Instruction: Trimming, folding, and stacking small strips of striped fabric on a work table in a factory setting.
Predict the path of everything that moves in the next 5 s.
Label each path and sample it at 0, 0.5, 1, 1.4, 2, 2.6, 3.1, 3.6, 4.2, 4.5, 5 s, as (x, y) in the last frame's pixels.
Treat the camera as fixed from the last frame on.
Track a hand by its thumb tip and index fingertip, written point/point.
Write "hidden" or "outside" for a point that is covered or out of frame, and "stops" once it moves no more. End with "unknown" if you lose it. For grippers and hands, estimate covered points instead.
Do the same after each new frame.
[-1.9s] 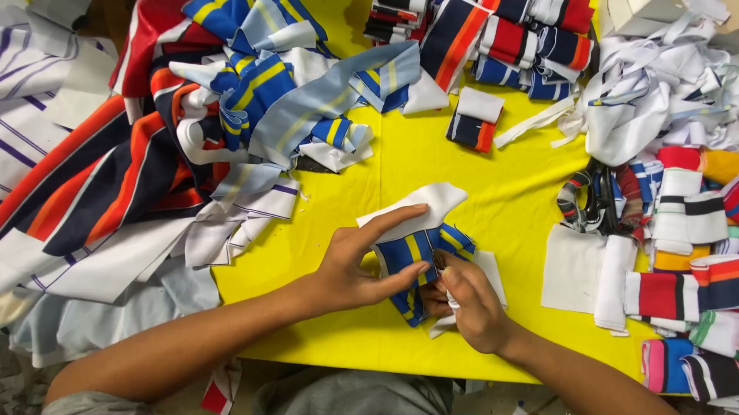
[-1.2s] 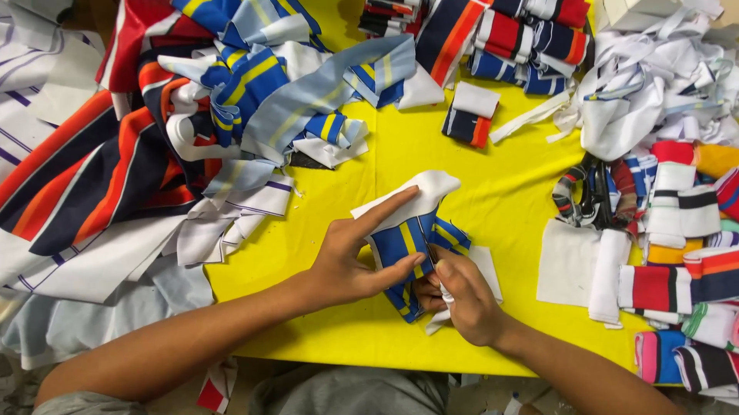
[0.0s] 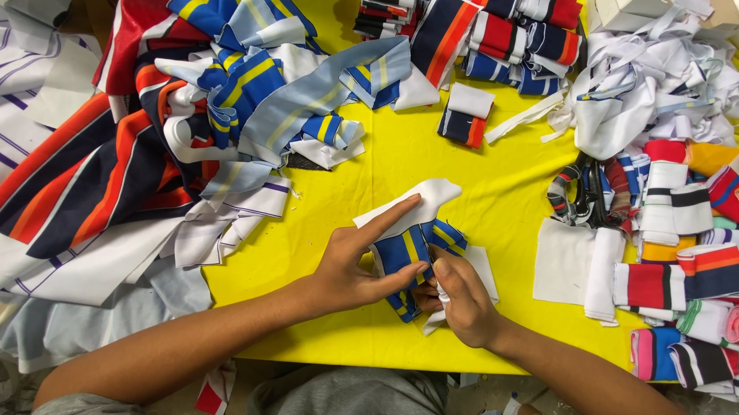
blue and yellow striped strip with white ends: (405, 247) (405, 247) (406, 249) (406, 251) (408, 256) (407, 253) (409, 255) (409, 257) (409, 260) stops
left hand: (422, 270)/(416, 205) (422, 274)/(417, 206) (424, 275)/(417, 205) (424, 277)/(419, 207) (411, 245)/(405, 209) (417, 257)/(413, 209) (419, 263)/(415, 211) (421, 267)/(415, 208) (424, 274)/(415, 205) stops
right hand: (433, 263)/(420, 285) (437, 262)/(406, 275) (437, 262)/(409, 272) (437, 262)/(406, 265) (435, 260)/(411, 273) (434, 263)/(426, 288) (434, 262)/(435, 289) (437, 262)/(438, 290) (436, 262)/(430, 287) (437, 261)/(438, 290) (444, 263)/(440, 292)

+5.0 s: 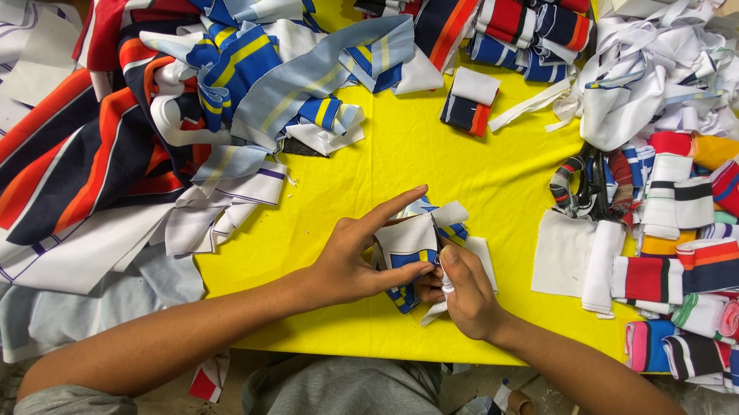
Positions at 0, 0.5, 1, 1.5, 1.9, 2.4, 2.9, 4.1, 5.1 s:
blue and yellow striped strip with white ends: (412, 255) (414, 259) (413, 241) (415, 248) (401, 267) (280, 231) (208, 218) (256, 215) (256, 215)
thread snips with white-wrapped handle: (446, 270) (446, 261) (509, 187) (479, 187) (479, 187) (479, 187) (506, 223) (613, 183) (617, 188)
blue and yellow striped strip with pale blue back: (303, 80) (303, 80) (303, 80) (303, 80) (303, 80) (303, 80) (303, 80) (303, 80) (352, 52)
left hand: (425, 269)/(421, 192) (428, 277)/(422, 190) (429, 269)/(423, 189) (397, 208)/(410, 200) (387, 284)/(394, 221) (195, 212)/(226, 165) (386, 263)/(411, 240) (477, 218)/(485, 194) (336, 68)/(340, 46)
right hand: (445, 254)/(440, 283) (448, 250)/(438, 280) (497, 180)/(500, 200) (404, 260)/(408, 219) (419, 200)/(397, 209) (435, 204)/(469, 179) (502, 242)/(521, 227) (605, 211)/(626, 217) (374, 100)/(382, 46)

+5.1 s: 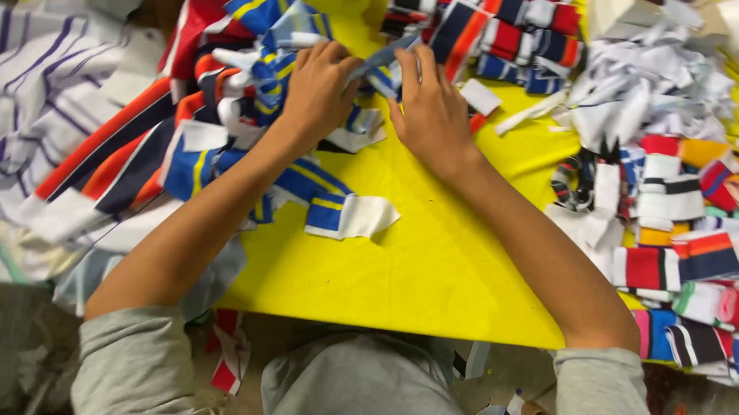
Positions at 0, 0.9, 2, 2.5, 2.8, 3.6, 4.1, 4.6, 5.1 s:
blue and yellow striped strip with pale blue back: (372, 65) (510, 133) (416, 190) stops
folded navy and orange strip with white end: (479, 104) (479, 104) (479, 104) (479, 104) (479, 104) (472, 110) (460, 116) (486, 63) outside
left hand: (359, 77)/(362, 60) (358, 96)/(355, 109) (426, 99)/(429, 81) (421, 85)/(435, 39) (430, 108)/(451, 57) (438, 135)/(451, 121) (439, 131)/(455, 109) (439, 117)/(447, 96) (446, 119)/(460, 69)
right hand: (391, 101)/(397, 55) (572, 134)/(564, 145) (434, 100)/(446, 69) (468, 16)/(470, 20) outside (482, 104)/(493, 94) (466, 109)/(475, 104) (479, 86)/(487, 79) outside

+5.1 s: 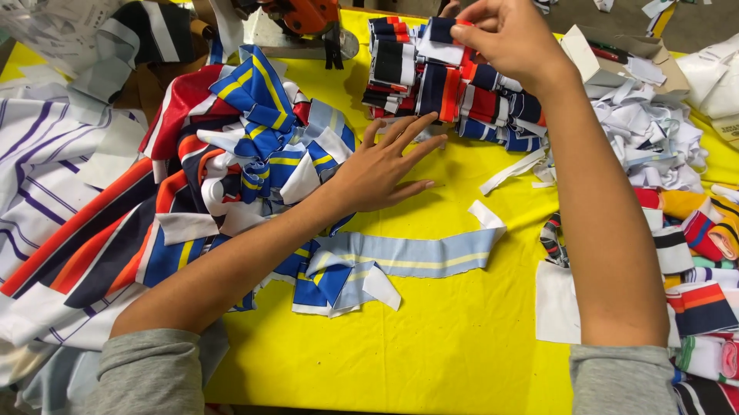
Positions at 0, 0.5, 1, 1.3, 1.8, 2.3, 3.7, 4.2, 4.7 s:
folded navy and orange strip with white end: (445, 40) (436, 42) (435, 52) stops
folded red and white strip: hidden hidden hidden hidden hidden (453, 13) (437, 29) (434, 33) (432, 35)
right hand: (454, 31)/(457, 28) (429, 53)/(432, 35) (432, 51)/(433, 37) (431, 49)/(436, 32) (441, 55)/(447, 45) outside (434, 36)/(429, 21) (423, 65)/(426, 47) (443, 49)/(437, 46)

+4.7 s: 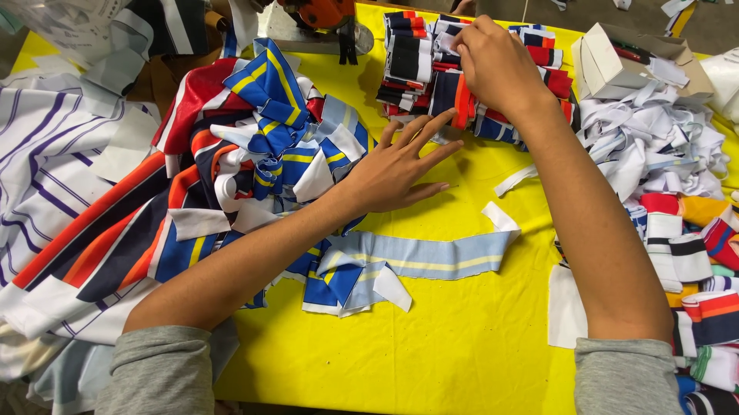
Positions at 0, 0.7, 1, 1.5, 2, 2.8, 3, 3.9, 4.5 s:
blue and yellow striped strip with pale blue back: (419, 257) (419, 257) (419, 257) (463, 268) (431, 180) (392, 148) (395, 146) (406, 130) (393, 137)
left hand: (450, 188)/(462, 143) (451, 187)/(460, 142) (452, 188)/(464, 142) (440, 277)/(450, 256) (396, 166)/(417, 153) (382, 108)/(396, 110) (378, 105)/(392, 104) (372, 95)/(379, 94) (370, 100)/(373, 98)
right hand: (461, 46)/(455, 43) (455, 32)/(453, 19) (459, 42)/(463, 28) (498, 262)/(502, 256) (489, 236)/(499, 226) (457, 242)/(446, 233) (453, 245)/(443, 241) (525, 217)/(508, 211) (459, 244)/(455, 229)

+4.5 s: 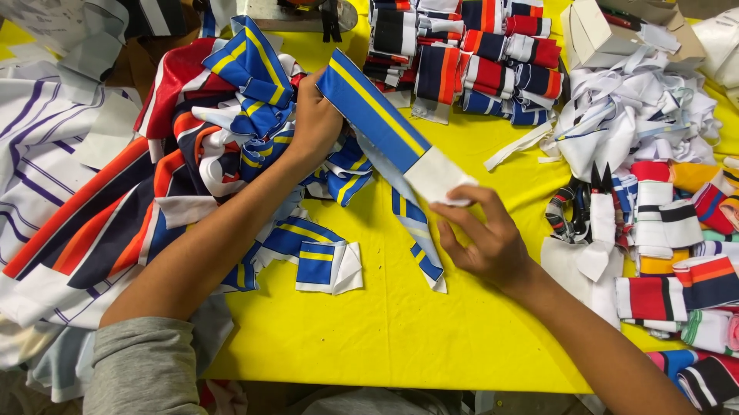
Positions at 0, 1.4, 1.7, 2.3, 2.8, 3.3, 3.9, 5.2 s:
blue and yellow striped strip with pale blue back: (373, 115) (384, 118) (386, 120) (389, 143) (384, 130) (379, 134) (404, 132) (372, 132)
left hand: (347, 77)/(351, 76) (346, 76)/(350, 66) (342, 63)/(351, 72) (375, 81)/(354, 68) (342, 59)/(342, 63) (346, 63)/(343, 57) (356, 87)/(352, 56) (332, 81)/(329, 50)
right hand: (440, 219)/(436, 204) (435, 219)/(448, 206) (454, 220)/(473, 208) (485, 212)/(480, 203) (465, 247)/(464, 227) (446, 234)/(451, 225) (492, 194)/(504, 191) (477, 211)/(472, 205)

